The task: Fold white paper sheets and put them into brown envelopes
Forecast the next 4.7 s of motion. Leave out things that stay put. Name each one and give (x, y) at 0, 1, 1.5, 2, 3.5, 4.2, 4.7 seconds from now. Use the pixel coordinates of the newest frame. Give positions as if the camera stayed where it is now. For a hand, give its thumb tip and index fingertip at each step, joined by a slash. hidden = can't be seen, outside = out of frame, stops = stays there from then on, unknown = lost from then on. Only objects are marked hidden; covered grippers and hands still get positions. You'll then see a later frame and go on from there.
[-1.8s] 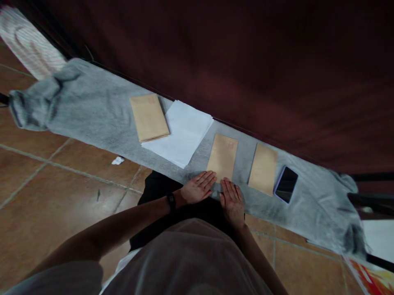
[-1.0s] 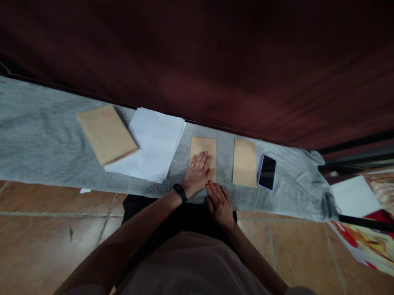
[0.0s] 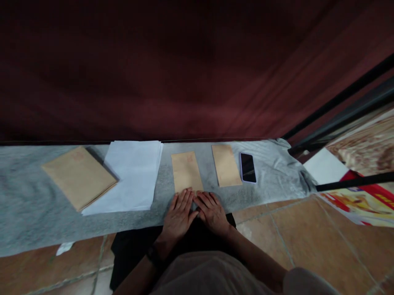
left hand: (196, 212)/(195, 194) (192, 222)/(187, 200) (184, 209)/(185, 198) (180, 195)/(171, 182) (182, 199)/(180, 186) (200, 166)/(201, 157) (198, 186)/(201, 174)

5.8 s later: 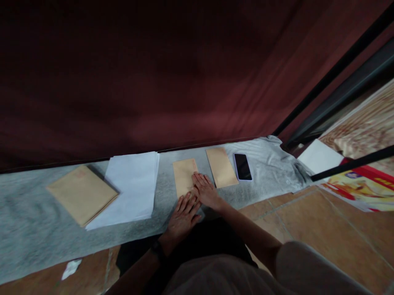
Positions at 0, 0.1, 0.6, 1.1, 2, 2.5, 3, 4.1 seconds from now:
left hand: (199, 216)/(202, 202) (198, 216)/(201, 203) (195, 215)/(197, 200) (199, 177)/(198, 167) (195, 216)/(196, 200) (189, 211)/(193, 200) (190, 209)/(194, 197) (198, 212)/(197, 198)
right hand: (193, 188)/(192, 177) (195, 192)/(193, 180) (201, 214)/(197, 201) (201, 214)/(195, 203) (203, 213)/(196, 203) (205, 203)/(201, 194) (204, 194)/(202, 188) (201, 197)/(198, 198)

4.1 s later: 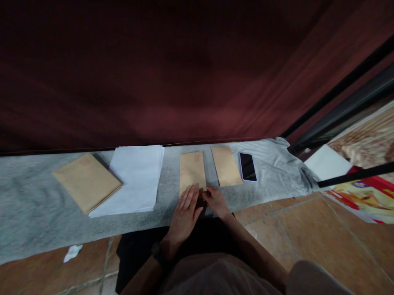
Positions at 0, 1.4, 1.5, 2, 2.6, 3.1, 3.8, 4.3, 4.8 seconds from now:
brown envelope: (193, 174) (196, 173) (194, 167) (196, 177) (192, 181) (192, 181) (190, 179) (191, 182) (191, 178)
left hand: (200, 208)/(200, 195) (196, 193)/(190, 182) (200, 190)/(194, 179) (198, 195)/(193, 192) (182, 201)/(183, 196) (203, 172)/(203, 162) (194, 216)/(195, 198) (187, 218)/(190, 205) (184, 209)/(191, 202)
right hand: (203, 193)/(201, 195) (198, 201)/(197, 188) (204, 194)/(200, 183) (201, 196)/(198, 203) (199, 215)/(196, 199) (199, 214)/(195, 198) (201, 212)/(192, 202) (209, 207)/(203, 196) (205, 197)/(204, 193)

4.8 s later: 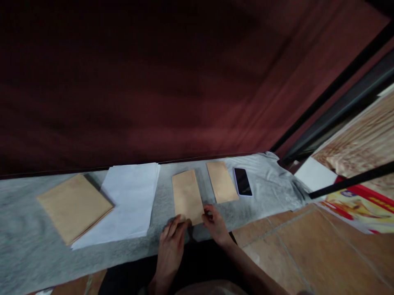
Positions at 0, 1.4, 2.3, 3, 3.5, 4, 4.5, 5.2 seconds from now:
brown envelope: (188, 197) hidden (220, 182) stops
white paper sheet: (126, 202) (126, 202) (126, 202) (126, 202) (126, 202) (126, 200) (124, 199) (168, 205)
left hand: (181, 232)/(188, 223) (189, 218)/(188, 218) (166, 234)/(170, 228) (167, 240)/(171, 232) (148, 234)/(139, 224) (135, 237)/(140, 229) (125, 233)/(127, 239) (194, 233)/(199, 228)

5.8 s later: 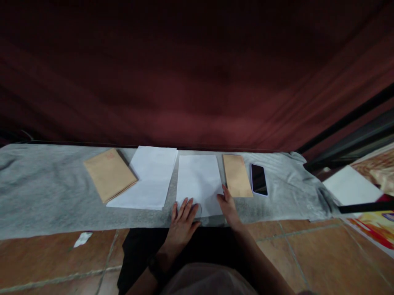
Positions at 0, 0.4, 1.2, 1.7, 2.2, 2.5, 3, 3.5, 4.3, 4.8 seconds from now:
white paper sheet: (199, 184) (198, 182) (196, 185) (196, 184) (196, 185) (196, 185) (197, 187) (196, 189) (198, 189) (199, 193)
left hand: (197, 222)/(198, 207) (191, 217)/(196, 206) (197, 173)/(197, 164) (195, 212)/(196, 198) (190, 220)/(191, 205) (179, 217)/(189, 207) (173, 220)/(187, 209) (204, 209)/(206, 195) (175, 214)/(181, 214) (170, 212)/(179, 206)
right hand: (218, 195)/(218, 186) (201, 204)/(198, 192) (196, 205)/(196, 192) (203, 201)/(201, 190) (194, 189)/(194, 178) (203, 197)/(204, 186) (212, 221)/(206, 208) (215, 220)/(206, 212) (218, 216)/(210, 208) (220, 215)/(212, 208)

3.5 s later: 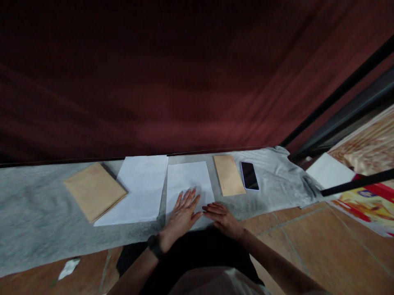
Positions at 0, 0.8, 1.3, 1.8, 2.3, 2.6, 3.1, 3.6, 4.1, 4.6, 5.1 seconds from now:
white paper sheet: (190, 193) (191, 194) (193, 198) (192, 189) stops
left hand: (200, 213)/(200, 198) (171, 222)/(177, 221) (165, 221)/(174, 213) (171, 203)/(170, 208) (172, 191)/(171, 193) (173, 191)/(170, 189) (174, 190)/(171, 183) (191, 189)/(187, 178) (188, 190)/(187, 178) (185, 193)/(178, 182) (192, 204)/(188, 191)
right hand: (211, 222)/(202, 216) (215, 217)/(205, 210) (216, 216)/(207, 210) (213, 196)/(212, 198) (213, 192)/(215, 181) (208, 192)/(206, 182) (193, 195)/(195, 182) (200, 189)/(203, 178) (195, 181)/(198, 171) (199, 181)/(205, 170) (199, 181)/(205, 171)

